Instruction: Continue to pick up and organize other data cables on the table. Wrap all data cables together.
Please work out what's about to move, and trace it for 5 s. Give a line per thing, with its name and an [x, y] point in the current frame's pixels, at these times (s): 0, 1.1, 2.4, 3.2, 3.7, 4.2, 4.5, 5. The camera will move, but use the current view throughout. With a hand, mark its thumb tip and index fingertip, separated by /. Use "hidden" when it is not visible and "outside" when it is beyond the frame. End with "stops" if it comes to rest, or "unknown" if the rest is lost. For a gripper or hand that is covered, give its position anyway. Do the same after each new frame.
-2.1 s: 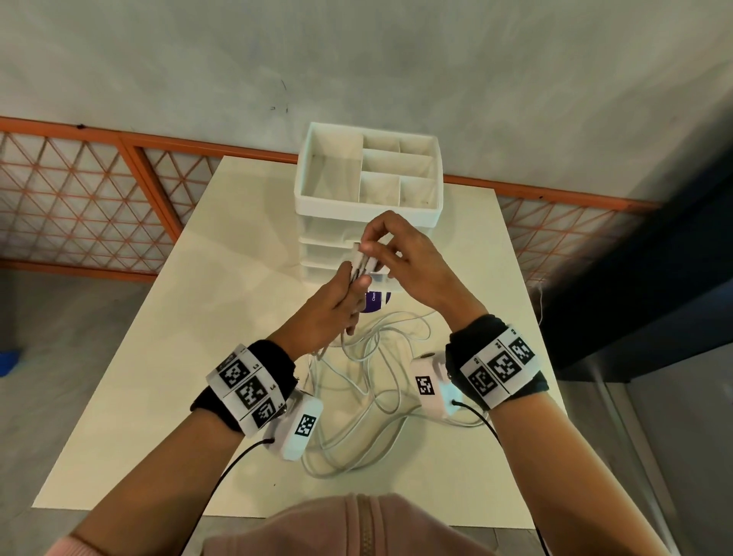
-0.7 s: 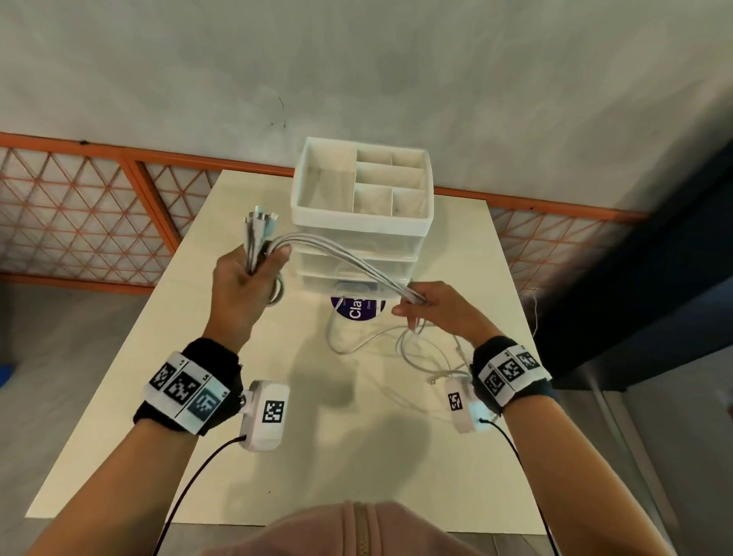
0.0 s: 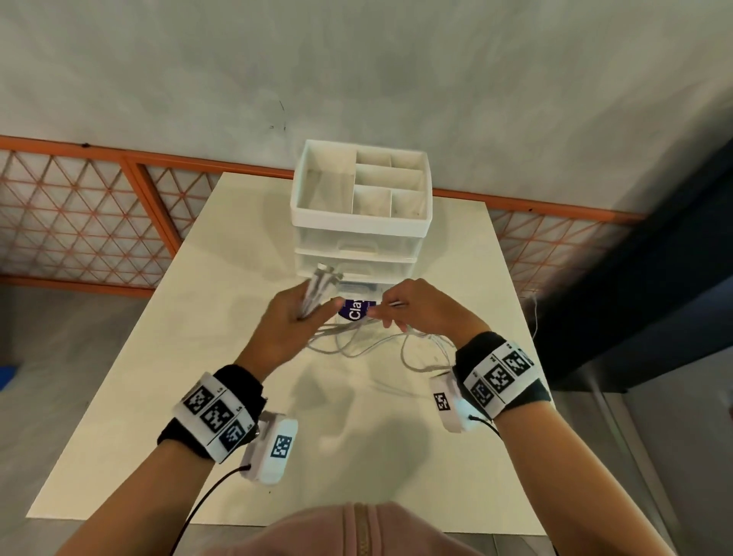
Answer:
bundle of white data cables: [357, 324] [367, 264] [354, 291] [384, 314] [350, 314] [364, 335] [371, 329] [364, 328]
left hand: [339, 301]/[341, 280] [304, 216]/[294, 247] [315, 261]/[303, 243] [355, 295]/[346, 283] [354, 236]/[348, 256] [335, 266]/[329, 257] [339, 244]/[328, 287] [357, 271]/[365, 286]
right hand: [367, 308]/[388, 325] [422, 315]/[416, 334] [403, 264]/[417, 310] [437, 345]/[450, 329] [329, 322]/[326, 331] [352, 263]/[376, 301] [378, 240]/[384, 298] [368, 251]/[364, 272]

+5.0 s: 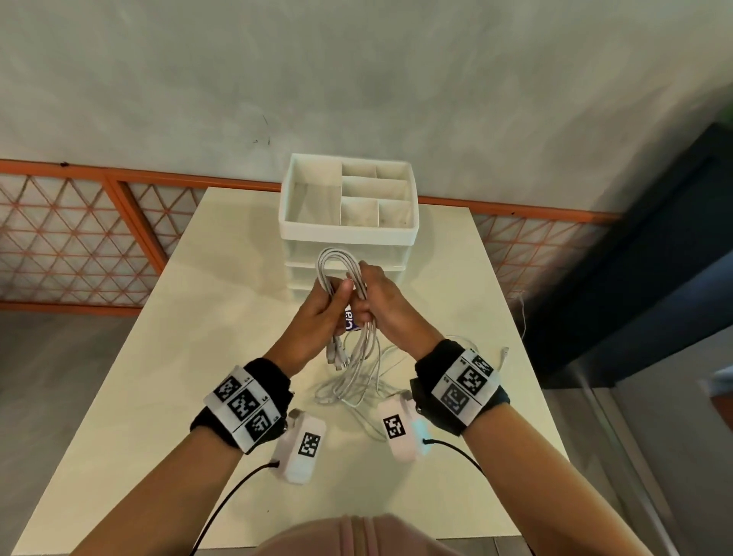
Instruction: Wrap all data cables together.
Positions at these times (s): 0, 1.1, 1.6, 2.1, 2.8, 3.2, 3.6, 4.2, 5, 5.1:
bundle of white data cables: [357, 338] [307, 303] [338, 316] [350, 307] [381, 313] [365, 292] [357, 296] [337, 289] [309, 278] [309, 279]
left hand: [348, 282]/[357, 297] [264, 230]/[275, 251] [345, 248]/[343, 268] [365, 261]/[374, 293] [398, 287]/[391, 335] [370, 290]/[364, 323] [377, 274]/[376, 304] [357, 254]/[369, 284] [312, 241]/[321, 255] [308, 240]/[319, 256]
right hand: [358, 262]/[355, 283] [343, 324]/[341, 361] [357, 295]/[365, 281] [349, 314]/[372, 258] [373, 258]/[390, 248] [401, 248]/[401, 286] [383, 258]/[358, 291] [378, 266]/[330, 301] [329, 318]/[307, 285] [323, 329]/[304, 287]

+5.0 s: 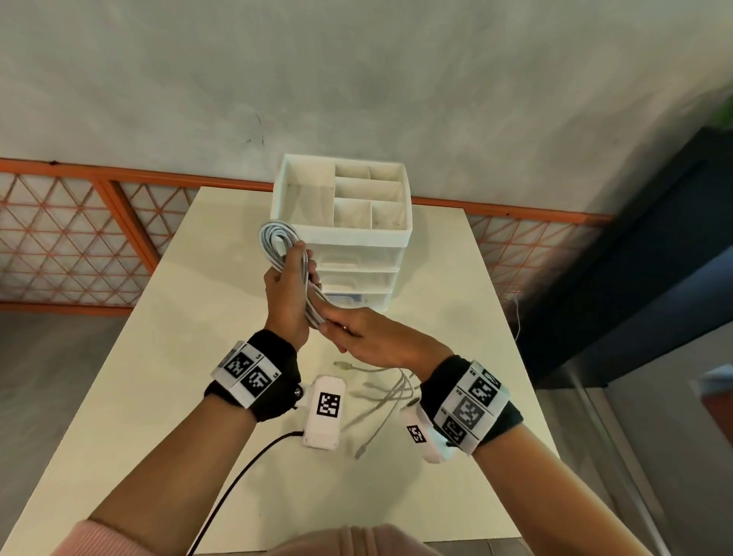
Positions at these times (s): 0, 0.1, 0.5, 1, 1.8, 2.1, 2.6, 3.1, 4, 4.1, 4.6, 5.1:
bundle of white data cables: [300, 281] [300, 282] [296, 301] [340, 297] [346, 314] [355, 315] [360, 320] [359, 339] [335, 296] [338, 296] [347, 303] [346, 312]
left hand: [303, 243]/[313, 257] [300, 242]/[310, 259] [272, 245]/[281, 260] [355, 259]/[357, 281] [365, 299]/[355, 330] [374, 295]/[364, 327] [367, 287]/[368, 341] [377, 331]/[368, 355] [353, 275]/[346, 309] [354, 267]/[352, 305] [365, 271]/[382, 282] [364, 273]/[399, 286]
right hand: [321, 321]/[298, 287] [314, 332]/[295, 289] [344, 341]/[321, 319] [359, 334]/[375, 278] [373, 325]/[387, 301] [367, 300]/[387, 318] [352, 277]/[357, 282] [359, 289]/[381, 278] [396, 249]/[384, 231] [387, 260]/[370, 263] [363, 290]/[355, 278] [369, 295]/[363, 302]

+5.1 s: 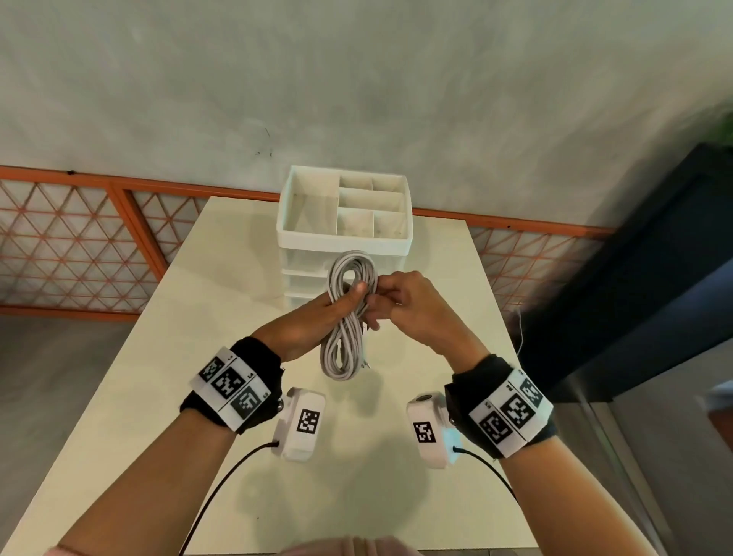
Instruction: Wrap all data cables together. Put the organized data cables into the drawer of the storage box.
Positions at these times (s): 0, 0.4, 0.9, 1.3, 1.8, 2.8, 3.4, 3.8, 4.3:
bundle of white data cables: [347, 315] [345, 331] [357, 303] [351, 320] [345, 330] [358, 340] [406, 341] [391, 310] [359, 303]
translucent storage box drawer: [307, 288] [307, 288] [307, 288] [307, 288] [307, 288] [307, 288] [307, 288] [343, 280] [326, 281]
left hand: [364, 278]/[397, 291] [365, 300]/[385, 317] [374, 276]/[381, 300] [371, 294]/[374, 295] [316, 245]/[330, 281] [342, 290]/[335, 303] [320, 272]/[343, 288] [327, 302]/[344, 317] [323, 313]/[345, 321]
right hand: [369, 300]/[363, 307] [367, 305]/[363, 311] [342, 330]/[333, 312] [341, 351]/[339, 346] [328, 366]/[342, 365] [339, 348]/[358, 363] [390, 338]/[400, 356] [377, 313]/[388, 329] [342, 309]/[358, 315]

